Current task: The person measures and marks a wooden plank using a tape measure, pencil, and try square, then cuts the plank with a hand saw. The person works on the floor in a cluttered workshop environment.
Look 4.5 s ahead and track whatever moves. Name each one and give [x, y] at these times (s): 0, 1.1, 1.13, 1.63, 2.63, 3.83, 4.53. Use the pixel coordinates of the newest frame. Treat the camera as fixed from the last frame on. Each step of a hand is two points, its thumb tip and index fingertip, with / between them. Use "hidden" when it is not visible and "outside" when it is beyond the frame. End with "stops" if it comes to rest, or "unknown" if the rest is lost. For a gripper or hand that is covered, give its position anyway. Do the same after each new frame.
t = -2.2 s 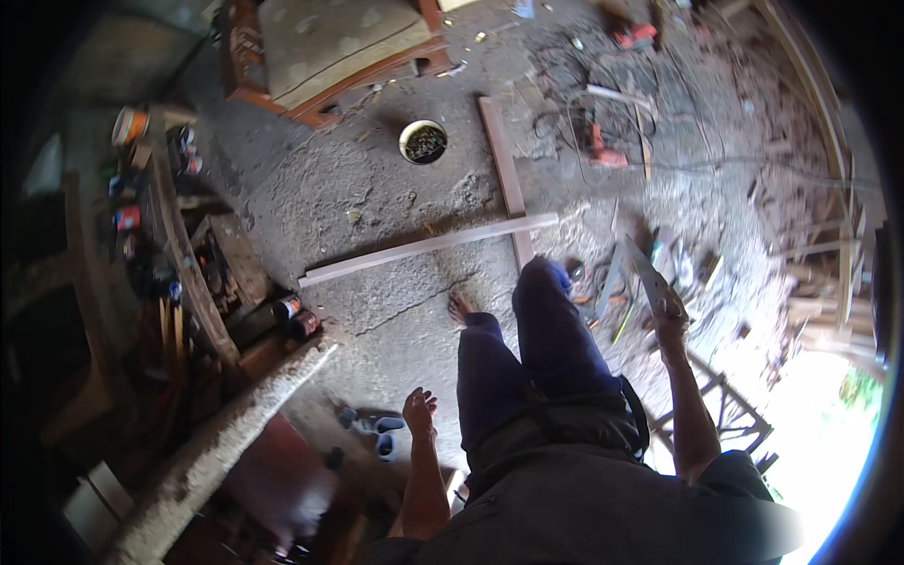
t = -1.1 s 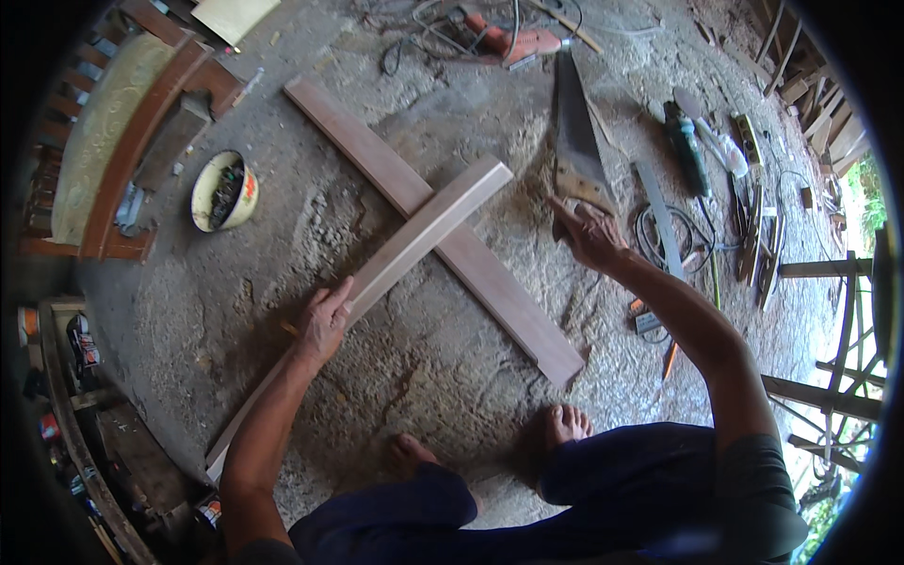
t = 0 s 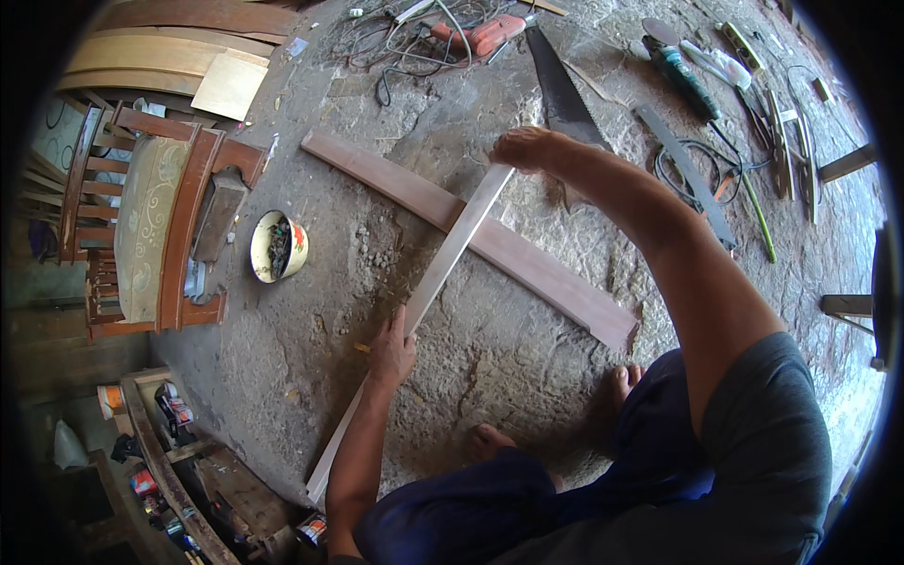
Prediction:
long narrow pale wooden plank: [411, 316] [395, 331] [396, 330] [396, 322] [396, 324] [380, 335] [400, 328]
left hand: [411, 337]/[398, 305] [391, 361]/[380, 334] [392, 361]/[381, 333] [393, 356]/[380, 329] [393, 353]/[379, 328] [390, 347]/[379, 342] [494, 210]/[480, 188]
right hand: [515, 161]/[508, 162] [502, 194]/[493, 193] [503, 194]/[492, 194] [488, 187]/[490, 185] [495, 186]/[506, 190] [493, 185]/[485, 184] [544, 198]/[529, 168]

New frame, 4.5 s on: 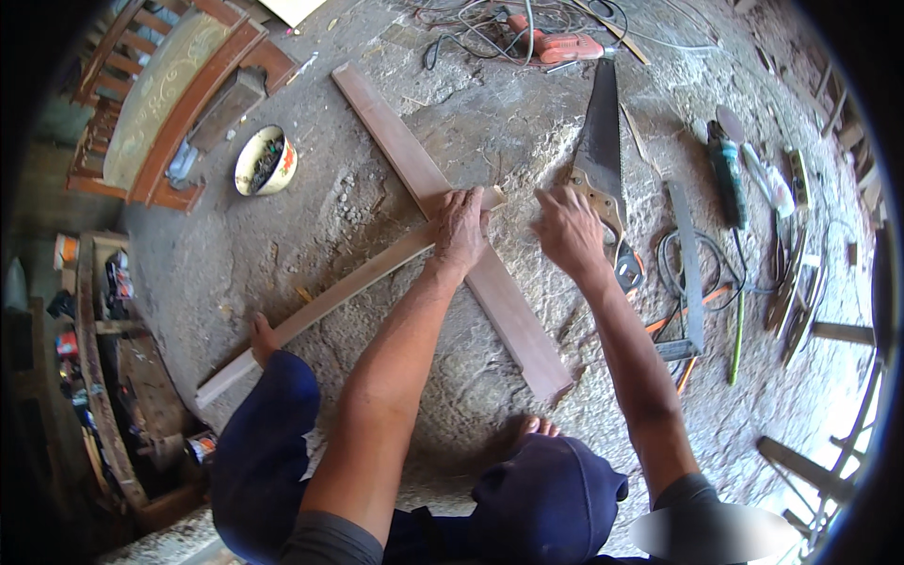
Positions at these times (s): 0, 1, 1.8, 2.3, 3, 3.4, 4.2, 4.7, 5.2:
hand saw with wooden handle: [600, 153] [573, 283] [558, 287] [557, 292] [569, 311] [571, 319] [517, 224] [520, 228] [519, 231]
left hand: [484, 214]/[480, 187] [482, 199]/[476, 201] stops
right hand: [538, 224]/[537, 190] [597, 401]/[622, 374] [597, 402]/[613, 376] [594, 405]/[610, 378] [607, 425]/[623, 398] [609, 434]/[624, 412] [556, 322]/[567, 292] stops

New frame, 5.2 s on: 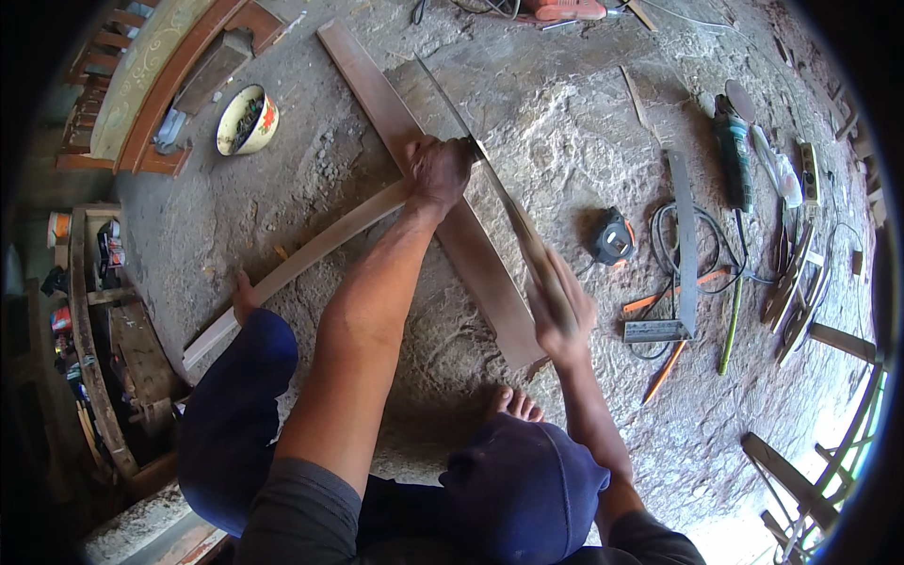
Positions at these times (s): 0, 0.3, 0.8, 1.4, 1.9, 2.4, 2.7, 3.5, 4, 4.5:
hand saw with wooden handle: [500, 189] [546, 286] [488, 167] [548, 286] [546, 290] [549, 291] [501, 194] [535, 267] [535, 262] [586, 266]
left hand: [465, 151]/[466, 157] [465, 154]/[461, 158] [469, 169]/[460, 152] [471, 167]/[460, 153] [470, 170]/[463, 152] [471, 170]/[461, 153] [469, 167]/[461, 151] [471, 166]/[463, 148] [470, 170]/[460, 155] [475, 176]/[467, 144]
right hand: [533, 294]/[543, 260] [574, 410]/[589, 383] [517, 269]/[529, 232] [579, 405]/[591, 381] [578, 409]/[586, 385] [585, 414]/[596, 392] [535, 298]/[544, 263] [567, 381]/[578, 354] [570, 374]/[578, 347] [583, 397]/[600, 389]

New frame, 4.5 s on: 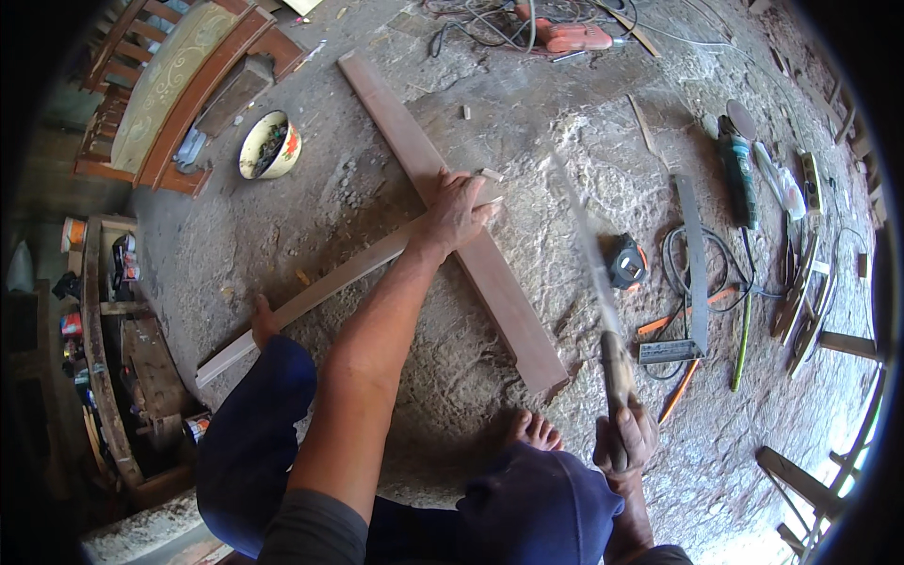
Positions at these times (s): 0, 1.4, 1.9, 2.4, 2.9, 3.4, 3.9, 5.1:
hand saw with wooden handle: [602, 290] [660, 263] [659, 264] [660, 260] [687, 277] [536, 278] [528, 289] [531, 291]
long narrow pale wooden plank: [343, 275] [364, 246] [402, 234] [393, 240] stops
left hand: [493, 206]/[486, 176] [381, 250]/[370, 231] [451, 222]/[442, 205] [447, 222]/[441, 199] [461, 216]/[453, 187] [471, 211]/[463, 185] [467, 207]/[466, 184] [464, 207]/[466, 184]
right hand: [601, 416]/[618, 406] [644, 373]/[639, 339] [640, 375]/[638, 339] [642, 371]/[641, 338] [651, 421]/[687, 398] [562, 393]/[590, 353] [558, 400]/[582, 362] [563, 404]/[585, 364]

